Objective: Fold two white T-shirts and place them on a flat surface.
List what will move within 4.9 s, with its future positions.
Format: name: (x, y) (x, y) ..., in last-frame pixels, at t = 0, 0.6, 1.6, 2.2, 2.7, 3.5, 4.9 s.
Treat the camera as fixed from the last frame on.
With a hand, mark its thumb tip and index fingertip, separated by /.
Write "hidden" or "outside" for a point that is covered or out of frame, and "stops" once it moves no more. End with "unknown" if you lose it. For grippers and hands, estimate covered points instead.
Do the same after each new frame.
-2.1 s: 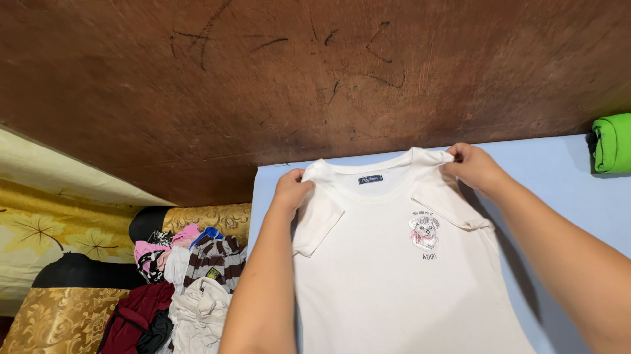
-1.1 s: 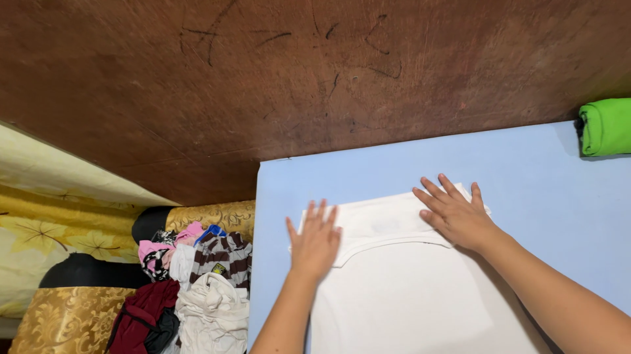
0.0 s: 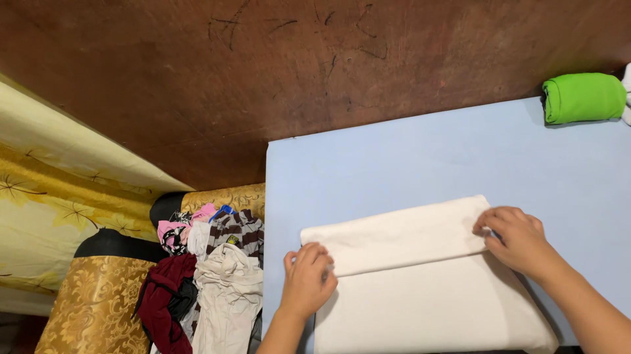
white T-shirt with small dog print: (419, 280) (419, 279) (394, 237) (387, 239) (386, 206) (383, 212) (376, 187)
left hand: (330, 276)/(331, 264) (323, 239)/(312, 214) (288, 206)/(286, 184) (296, 318)/(315, 303) (293, 230)/(294, 230) (294, 245)/(285, 235) (292, 183)/(288, 188)
right hand: (489, 239)/(479, 232) (459, 210)/(466, 180) (454, 161)/(456, 139) (510, 275)/(497, 269) (486, 194)/(484, 198) (488, 204)/(487, 194) (457, 149)/(460, 147)

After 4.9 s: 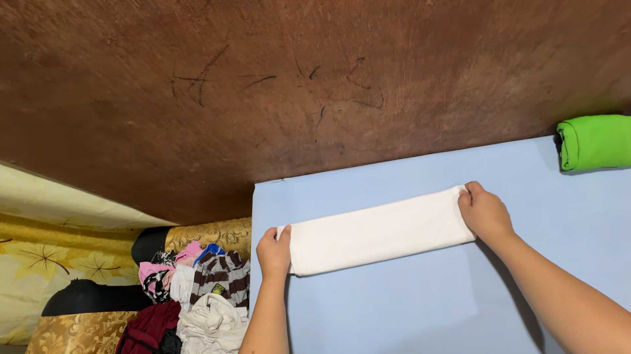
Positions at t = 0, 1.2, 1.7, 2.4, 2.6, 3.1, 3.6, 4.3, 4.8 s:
white T-shirt with small dog print: (377, 233) (408, 223) (404, 226) (409, 225) (410, 226) (379, 231) (372, 236) (396, 221) (406, 240)
left hand: (287, 227)/(283, 232) (371, 234)/(360, 212) (393, 238)/(381, 214) (409, 260)/(381, 215) (403, 255)/(384, 220) (295, 263)/(302, 244) (290, 231)/(291, 230) (298, 252)/(303, 247) (332, 253)/(316, 261)
right hand: (464, 194)/(466, 191) (403, 202)/(368, 203) (410, 204)/(399, 197) (426, 204)/(417, 197) (413, 209)/(410, 201) (413, 212)/(405, 208) (446, 209)/(436, 194) (508, 234)/(502, 226) (399, 226)/(398, 204)

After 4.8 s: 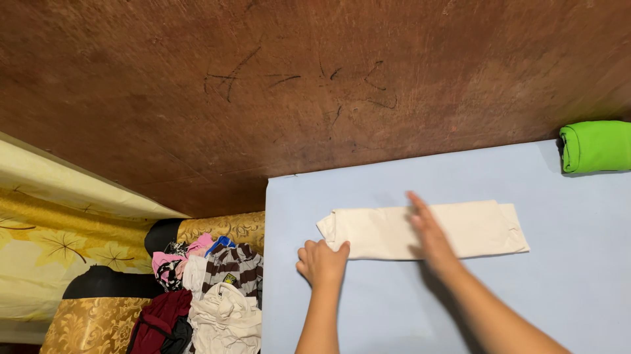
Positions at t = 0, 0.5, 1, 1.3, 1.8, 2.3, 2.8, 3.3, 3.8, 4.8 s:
white T-shirt with small dog print: (419, 232) (457, 221) (453, 221) (447, 224) (447, 222) (435, 235) (395, 263) (386, 247) (376, 235) (371, 223)
left hand: (346, 244)/(330, 251) (428, 231)/(417, 227) (428, 226)/(420, 204) (435, 228)/(426, 204) (416, 231)/(411, 209) (392, 229)/(378, 208) (398, 250)/(394, 237) (390, 243)/(386, 239) (378, 245)/(382, 237) (394, 249)/(397, 244)
right hand: (413, 218)/(411, 197) (454, 202)/(416, 189) (467, 207)/(427, 200) (465, 203)/(449, 199) (426, 226)/(433, 202) (479, 227)/(483, 227) (426, 285)/(416, 277) (409, 264)/(403, 258) (404, 265)/(391, 251) (376, 283)/(373, 256)

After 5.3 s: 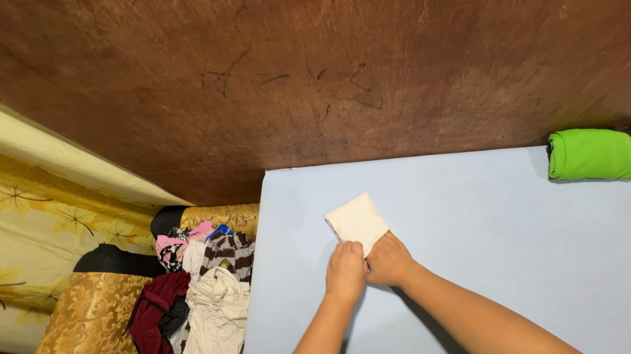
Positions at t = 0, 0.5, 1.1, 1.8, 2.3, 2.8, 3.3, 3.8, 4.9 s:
white T-shirt with small dog print: (358, 222) (360, 223) (391, 269) (464, 285) outside outside outside stops
off-white T-shirt with blue and black graphics: (217, 310) (217, 310) (217, 310) (217, 310) (217, 310) (217, 310) (217, 310) (217, 310) (192, 330)
left hand: (362, 264)/(358, 254) (380, 263)/(387, 232) (359, 262)/(356, 236) (445, 300)/(443, 280) outside outside/(630, 210) (526, 265)/(519, 259) (422, 307)/(424, 300) (245, 269)/(241, 261)
right hand: (364, 268)/(358, 249) (401, 324)/(388, 294) (442, 276)/(444, 266) (477, 272)/(475, 278) outside outside outside (492, 277)/(483, 278) (306, 293)/(298, 286)

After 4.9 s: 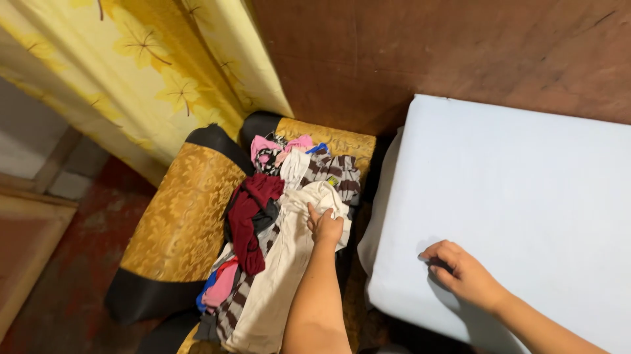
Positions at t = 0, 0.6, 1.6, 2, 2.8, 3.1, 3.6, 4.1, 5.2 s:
off-white T-shirt with blue and black graphics: (289, 261) (279, 292) outside (580, 263) outside (567, 288) (568, 277) (578, 277) (609, 286)
left hand: (339, 219)/(334, 210) (318, 245)/(329, 235) (523, 267)/(524, 227) outside outside (531, 238)/(524, 229) (581, 308)/(563, 335) (468, 252)/(485, 246) outside
right hand: (433, 270)/(424, 260) (368, 234)/(360, 208) outside outside outside outside/(624, 292) outside outside outside/(590, 268)

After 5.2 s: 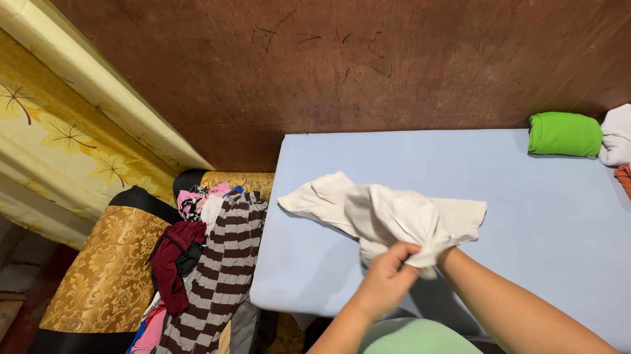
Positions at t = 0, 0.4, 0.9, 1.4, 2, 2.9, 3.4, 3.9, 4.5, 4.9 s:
off-white T-shirt with blue and black graphics: (389, 218) (391, 224) (412, 233) (385, 218) (389, 233) (400, 241) (416, 225) (451, 268) (400, 251) (406, 221)
left hand: (418, 262)/(422, 256) (406, 251)/(416, 241) (355, 273)/(352, 260) (388, 237)/(372, 228) (370, 214)/(382, 211) (375, 218)/(393, 213) (310, 201)/(317, 200) (311, 247)/(301, 244) (341, 253)/(343, 246) (263, 224)/(262, 216)
right hand: (396, 219)/(377, 210) (403, 225)/(387, 218) (492, 179)/(478, 177) (402, 239)/(403, 234) (424, 231)/(413, 228) (332, 180)/(322, 178) (520, 189)/(495, 185) (586, 266)/(587, 264) (391, 205)/(395, 212) (494, 138)/(494, 143)

